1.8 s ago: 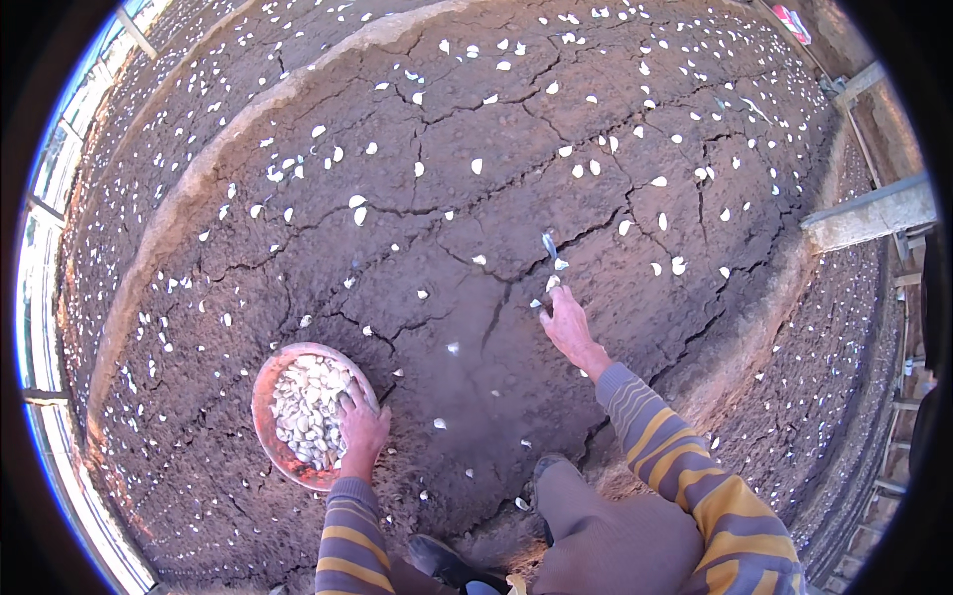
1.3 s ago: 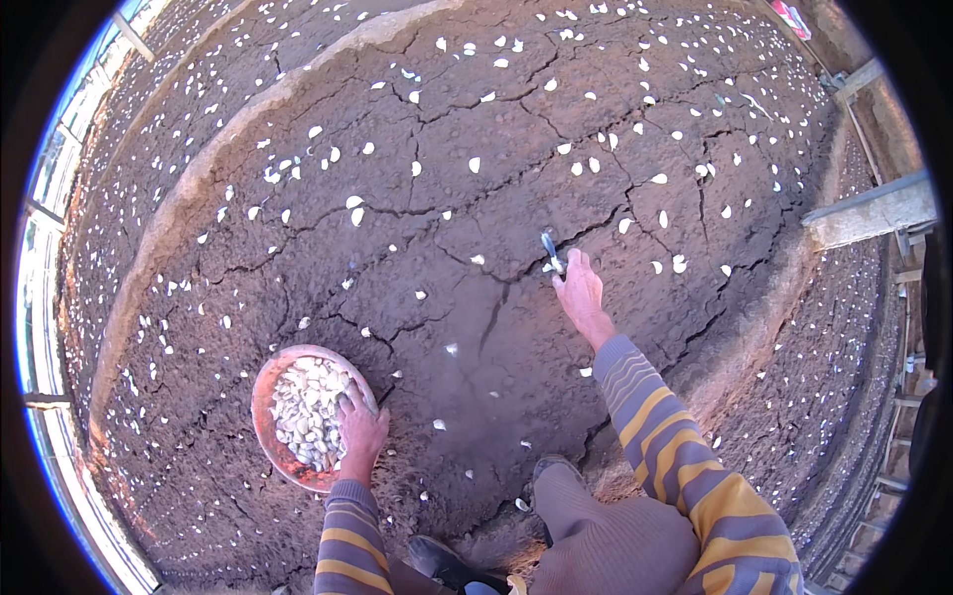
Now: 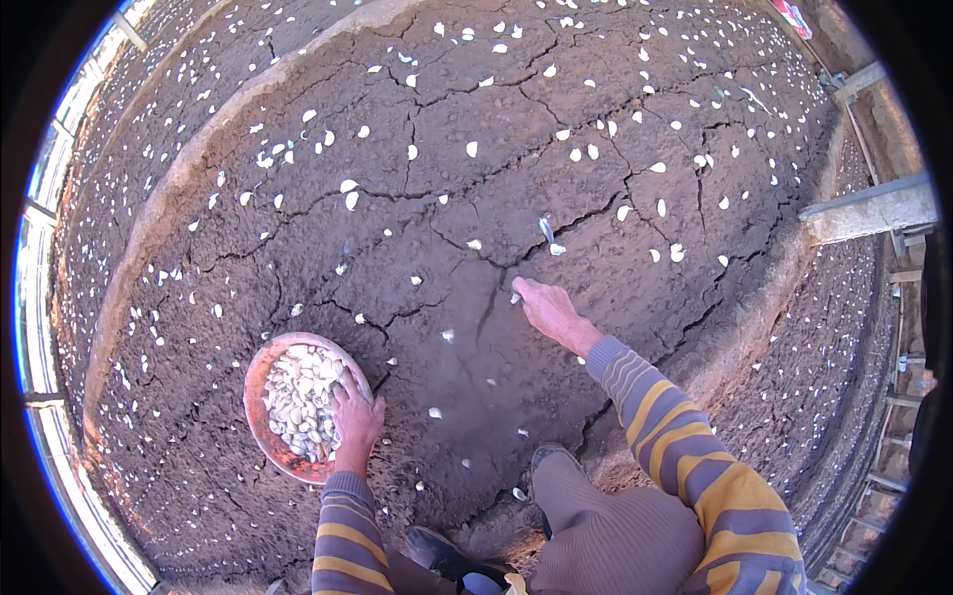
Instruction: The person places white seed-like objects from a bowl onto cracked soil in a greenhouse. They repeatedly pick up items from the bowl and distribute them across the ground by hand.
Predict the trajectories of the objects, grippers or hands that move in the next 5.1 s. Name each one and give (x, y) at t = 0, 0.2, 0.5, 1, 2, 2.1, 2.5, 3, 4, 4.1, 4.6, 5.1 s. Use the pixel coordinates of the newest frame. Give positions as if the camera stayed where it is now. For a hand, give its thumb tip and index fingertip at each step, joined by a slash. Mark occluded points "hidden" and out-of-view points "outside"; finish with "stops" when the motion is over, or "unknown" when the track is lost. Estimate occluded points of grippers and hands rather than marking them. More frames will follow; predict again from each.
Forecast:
white garlic clove: (581, 360) (581, 360) (578, 373) (586, 364) (600, 375) (598, 372) (554, 342) (534, 345) (582, 327) stops
white garlic clove: (654, 254) (654, 254) (654, 254) (654, 254) (654, 254) (654, 254) (654, 254) (654, 254) (654, 254) (654, 254) (654, 254) (609, 311)
right hand: (527, 301)/(523, 291) (530, 296)/(528, 287) (587, 359)/(586, 350) (588, 364)/(593, 352) (607, 377)/(610, 363) (602, 374)/(605, 365) (550, 345)/(555, 346) (544, 350)/(541, 345) (634, 356)/(633, 347) (631, 358)/(627, 349) (653, 267)/(658, 257) (606, 313)/(611, 305)

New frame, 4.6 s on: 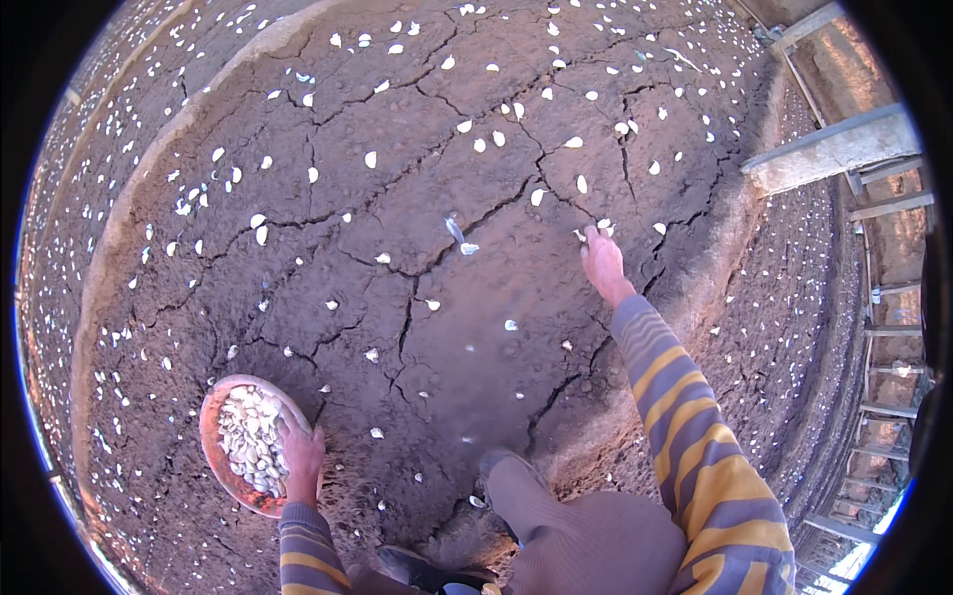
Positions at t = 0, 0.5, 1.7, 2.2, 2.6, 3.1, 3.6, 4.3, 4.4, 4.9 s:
white garlic clove: (581, 235) (537, 303) (525, 305) (525, 305) (525, 305) (525, 305) hidden hidden hidden hidden
white garlic clove: (538, 196) (538, 196) (505, 244) (487, 255) stops
white garlic clove: (608, 231) (608, 231) (608, 231) (608, 231) (608, 231) (598, 229) (407, 167) (396, 168) stops
white garlic clove: (479, 144) (479, 144) (479, 144) (479, 144) (479, 144) (479, 144) (479, 144) (479, 144) (476, 151) (448, 204)
right hand: (584, 248)/(588, 237) (537, 305)/(541, 296) (519, 249)/(520, 238) (497, 264)/(492, 255) (523, 250)/(526, 238) (601, 233)/(606, 233) (424, 175)/(424, 169) (434, 163)/(434, 156) (467, 149)/(473, 137) (461, 204)/(460, 194)

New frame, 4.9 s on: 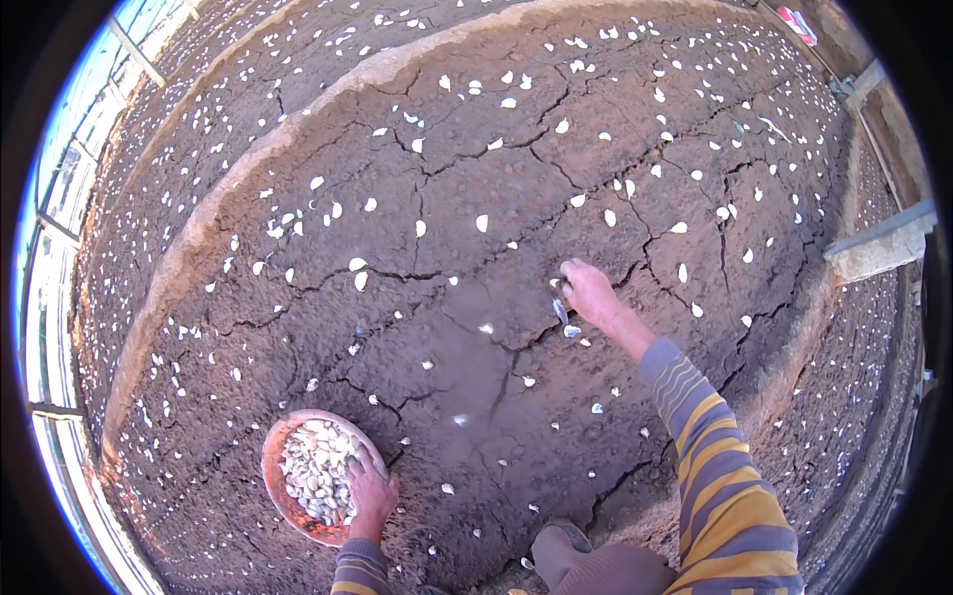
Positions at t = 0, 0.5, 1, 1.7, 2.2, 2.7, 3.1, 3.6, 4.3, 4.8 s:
pink bowl of garlic cloves: (323, 476) (323, 476) (323, 476) (341, 462) (339, 465) (471, 380) (455, 402) (478, 394) stops
bluish garlic husk: (560, 311) (694, 325) (790, 334) (780, 326) (773, 320) stops
white garlic clove: (682, 272) (682, 272) (682, 272) (682, 272) (682, 272) (682, 272) (681, 273) (693, 314) (689, 387) (684, 391)
left hand: (394, 479)/(357, 446) (398, 474)/(359, 444) (392, 466)/(366, 439) (313, 497)/(316, 488) (314, 512)/(319, 501) (428, 450)/(432, 446) (428, 465)/(405, 458) (520, 417)/(489, 386) (523, 404)/(491, 376) (524, 402)/(490, 375)
right hand: (566, 282)/(566, 272) (548, 294)/(543, 284) (769, 383)/(770, 364) (875, 429)/(875, 405) (786, 306)/(785, 308) (689, 276)/(691, 269) (674, 282)/(683, 270) (688, 320)/(677, 314) (692, 395)/(691, 386) (682, 389)/(683, 382)

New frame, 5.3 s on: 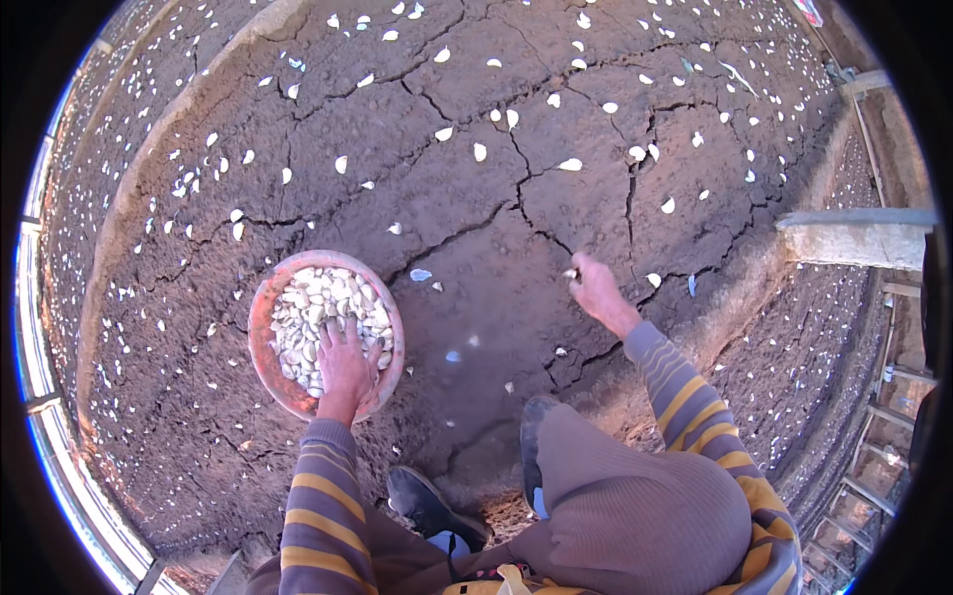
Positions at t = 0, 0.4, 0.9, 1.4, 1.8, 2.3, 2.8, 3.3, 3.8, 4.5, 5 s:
white garlic clove: (570, 274) (531, 304) (528, 308) (528, 308) (528, 308) (528, 308) (528, 308) hidden hidden hidden hidden
white garlic clove: (570, 165) (570, 165) (570, 165) (570, 168) (523, 238) (498, 241) (497, 249) stops
white garlic clove: (444, 134) (444, 134) (444, 134) (444, 134) (444, 134) (444, 134) (444, 134) (435, 134) (421, 145) (429, 145) (429, 145)
white garlic clove: (479, 152) (479, 152) (479, 152) (479, 152) (479, 152) (479, 152) (479, 152) hidden hidden (483, 158) (458, 191)
right hand: (570, 283)/(574, 271) (544, 312)/(540, 305) (537, 278)/(543, 272) (572, 177)/(572, 167) (525, 243)/(526, 236) (509, 253)/(504, 245) (489, 186)/(492, 178) (445, 145)/(445, 133) (437, 152)/(430, 145) (481, 159)/(489, 149) (469, 194)/(463, 187)

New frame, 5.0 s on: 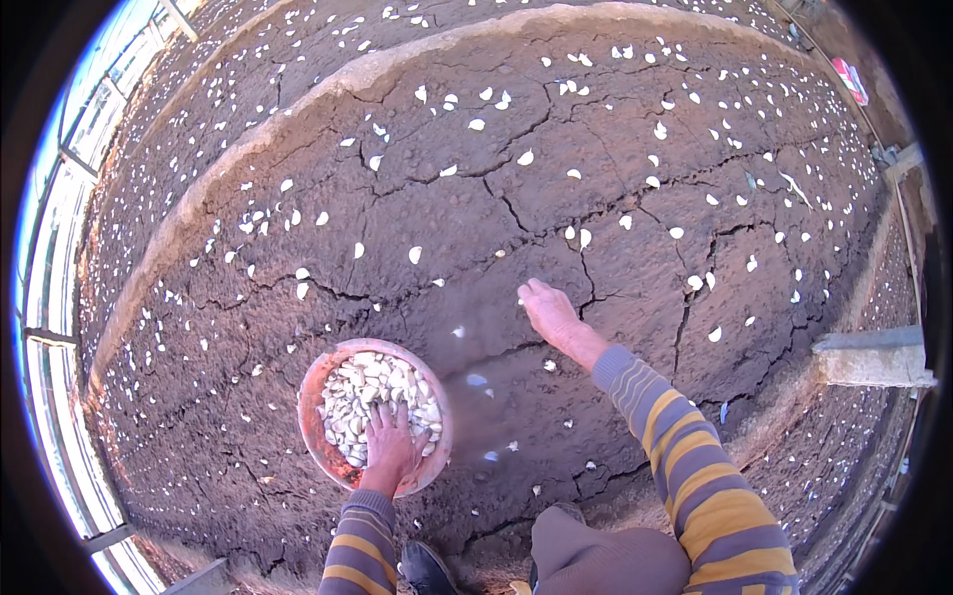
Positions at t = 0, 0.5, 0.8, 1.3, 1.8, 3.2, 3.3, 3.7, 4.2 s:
white garlic clove: (585, 238) (574, 231) (567, 228) (553, 235) hidden hidden hidden hidden hidden
white garlic clove: (694, 283) (694, 283) (694, 283) (694, 283) (694, 283) (694, 283) (694, 283) (686, 286) (649, 431)
right hand: (531, 307)/(527, 299) (566, 240)/(568, 232) (572, 229)/(574, 222) (559, 238)/(557, 230) (588, 244)/(592, 233) (596, 282)/(597, 275) (622, 281)/(625, 274) (679, 290)/(686, 279) (652, 431)/(660, 426)

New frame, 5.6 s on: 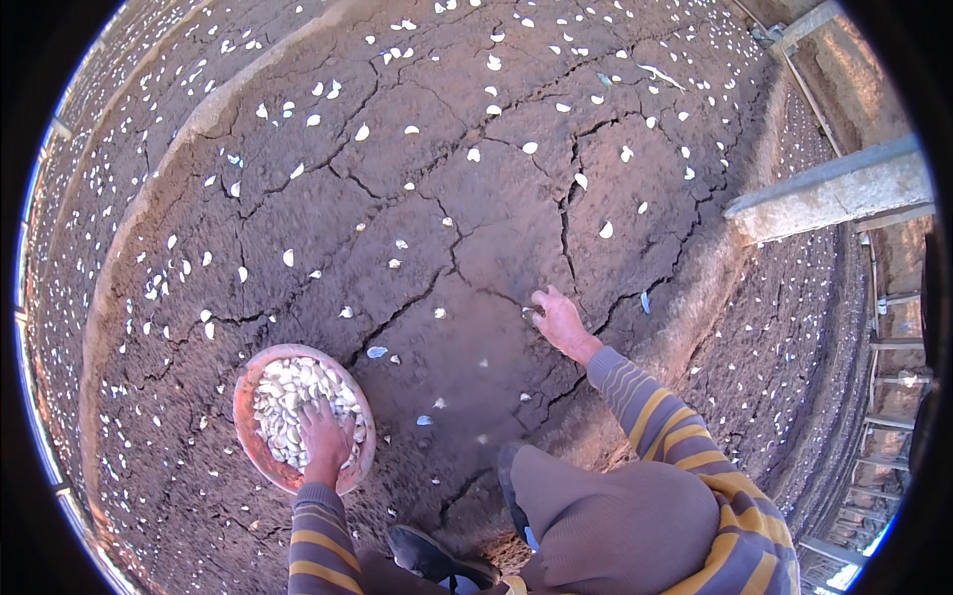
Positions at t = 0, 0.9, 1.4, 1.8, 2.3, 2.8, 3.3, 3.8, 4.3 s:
pink bowl of garlic cloves: (304, 419) (304, 419) (304, 419) (304, 419) (304, 419) (304, 419) (305, 420) (393, 335) (400, 328)
white garlic clove: (606, 229) (607, 230) (501, 266) (488, 269) (477, 279) hidden hidden hidden hidden
left hand: (352, 421)/(320, 399) (353, 422)/(320, 400) (354, 421)/(321, 399) (354, 416)/(327, 399) (327, 410)/(327, 399) (275, 405)/(305, 398) (280, 434)/(284, 424) (355, 374)/(343, 355) (405, 341)/(351, 350)
right hand: (536, 316)/(539, 305) (609, 238)/(620, 226) (511, 273)/(514, 262) (499, 276)/(492, 266) (534, 295)/(536, 285) (379, 397)/(388, 378) (375, 417)/(377, 414) (445, 290)/(447, 291) (522, 200)/(523, 197)

